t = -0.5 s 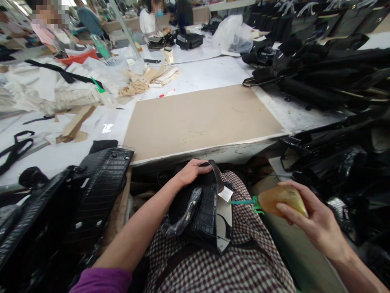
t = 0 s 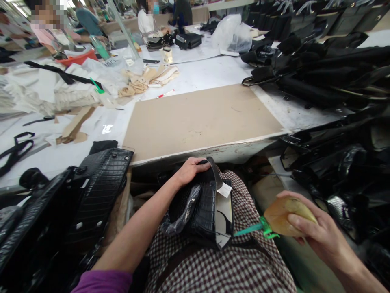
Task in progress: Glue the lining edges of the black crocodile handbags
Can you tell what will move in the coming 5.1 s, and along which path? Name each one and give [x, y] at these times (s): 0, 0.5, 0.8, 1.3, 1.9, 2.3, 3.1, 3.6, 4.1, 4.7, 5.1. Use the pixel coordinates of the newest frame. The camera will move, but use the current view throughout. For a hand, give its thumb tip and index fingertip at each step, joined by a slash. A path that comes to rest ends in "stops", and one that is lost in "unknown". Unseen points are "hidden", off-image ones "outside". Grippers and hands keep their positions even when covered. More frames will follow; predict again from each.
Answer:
black crocodile handbag: [198, 209] [199, 194] [197, 213] [195, 215] [195, 216] [195, 217] [195, 217] [184, 150] [183, 188] [184, 183] [183, 184]
amber glue bottle with green nozzle: [286, 216] [292, 210] [275, 209] [262, 200] [264, 207] [266, 215] [270, 216] [327, 206] [295, 204] [261, 175] [261, 177]
left hand: [213, 166]/[212, 171] [208, 168]/[209, 171] [199, 183]/[202, 187] [198, 184]/[201, 188] [199, 185]/[201, 189] [199, 185]/[201, 189] [199, 185]/[201, 190] [184, 162]/[191, 162] [197, 198]/[202, 203] [196, 194]/[197, 196] [197, 193]/[198, 196]
right hand: [287, 212]/[281, 197] [295, 208]/[295, 196] [276, 209]/[278, 196] [260, 201]/[261, 188] [263, 206]/[262, 194] [265, 213]/[261, 199] [269, 214]/[265, 200] [343, 207]/[318, 194] [299, 202]/[294, 192] [260, 177]/[266, 165] [259, 180]/[263, 167]

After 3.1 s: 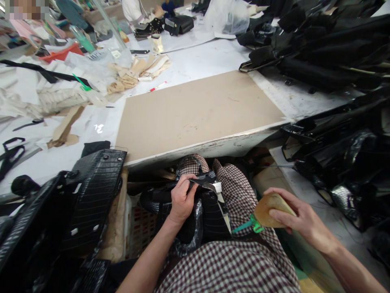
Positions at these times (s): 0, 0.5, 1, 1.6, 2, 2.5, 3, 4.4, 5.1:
black crocodile handbag: [193, 216] [173, 150] [178, 188] [179, 183] [178, 184] [179, 185] [179, 183] [182, 185] [182, 183]
amber glue bottle with green nozzle: [271, 212] [332, 200] [297, 198] [262, 169] [262, 172] [264, 177] [263, 180] [264, 196] [262, 194]
left hand: [195, 183]/[199, 188] [174, 162]/[181, 162] [194, 198]/[198, 203] [192, 193]/[193, 196] [193, 192]/[195, 196] [193, 194]/[195, 199] [192, 192]/[193, 197] [194, 196]/[196, 199] [195, 196]/[195, 201]
right hand: [270, 210]/[266, 194] [351, 201]/[323, 186] [302, 196]/[297, 185] [260, 172]/[266, 158] [259, 174]/[263, 161] [263, 179]/[267, 166] [262, 184]/[266, 169] [262, 192]/[263, 184] [262, 191]/[263, 183]

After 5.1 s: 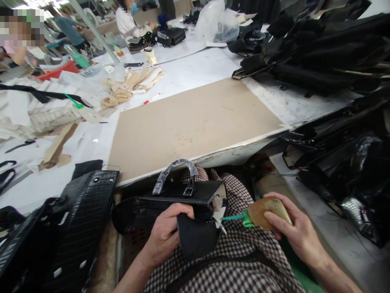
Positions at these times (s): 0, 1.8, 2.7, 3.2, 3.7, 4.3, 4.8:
black crocodile handbag: [177, 208] [179, 232] [204, 259] [222, 245] [200, 233] [191, 223] [194, 226]
amber glue bottle with green nozzle: [266, 213] hidden [291, 234] [277, 195] [258, 183] [305, 226] [304, 225]
left hand: [192, 223]/[192, 229] [162, 165]/[168, 174] [170, 230]/[170, 223] [220, 233]/[223, 242] [216, 222]/[234, 224] [214, 196]/[222, 201] [204, 186]/[207, 187]

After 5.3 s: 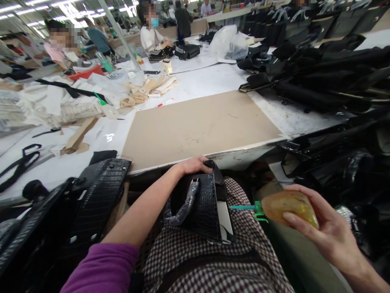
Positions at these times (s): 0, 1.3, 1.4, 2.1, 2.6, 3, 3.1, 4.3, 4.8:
black crocodile handbag: [200, 205] [200, 204] [200, 205] [200, 205] [200, 204] [200, 203] [199, 204] [191, 200] [189, 198]
amber glue bottle with green nozzle: [286, 208] [279, 205] [279, 206] [278, 203] [281, 216] [285, 225] [287, 225] [268, 203] [269, 202]
left hand: [212, 175]/[214, 175] [215, 177]/[216, 176] [215, 177]/[215, 176] [215, 176]/[215, 176] [216, 176]/[215, 176] [214, 176]/[215, 176] [214, 176]/[214, 176] [195, 188]/[208, 191] [193, 189]/[204, 192]
right hand: [284, 213]/[288, 191] [276, 211]/[279, 189] [275, 213]/[278, 191] [275, 209]/[279, 188] [277, 222]/[275, 199] [284, 229]/[280, 206] [286, 228]/[282, 207] [267, 203]/[271, 191] [268, 204]/[273, 192]

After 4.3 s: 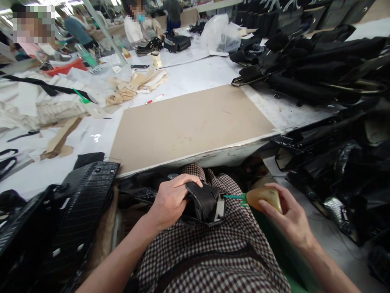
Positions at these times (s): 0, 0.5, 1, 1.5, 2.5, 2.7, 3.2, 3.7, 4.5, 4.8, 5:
black crocodile handbag: [183, 203] [181, 202] [180, 205] [179, 208] [177, 209] [176, 210] [176, 212] [176, 211] [176, 222] stops
amber glue bottle with green nozzle: [263, 199] [263, 199] [259, 206] [259, 207] [265, 210] [262, 215] [261, 212] [260, 205] [260, 221] [261, 232] [261, 234]
left hand: [187, 191]/[201, 193] [185, 192]/[197, 194] [181, 200]/[194, 202] [179, 204]/[193, 206] [177, 209]/[191, 210] [178, 210]/[191, 212] [178, 211]/[192, 213] [176, 212]/[191, 213] [184, 228]/[195, 228] [184, 227]/[194, 228] [182, 225]/[194, 226]
right hand: [261, 200]/[265, 188] [262, 201]/[267, 188] [259, 204]/[260, 193] [258, 210]/[260, 195] [263, 209]/[267, 198] [261, 213]/[263, 201] [260, 211]/[262, 199] [258, 206]/[265, 195] [259, 216]/[260, 208] [259, 226]/[257, 215] [260, 227]/[258, 216]

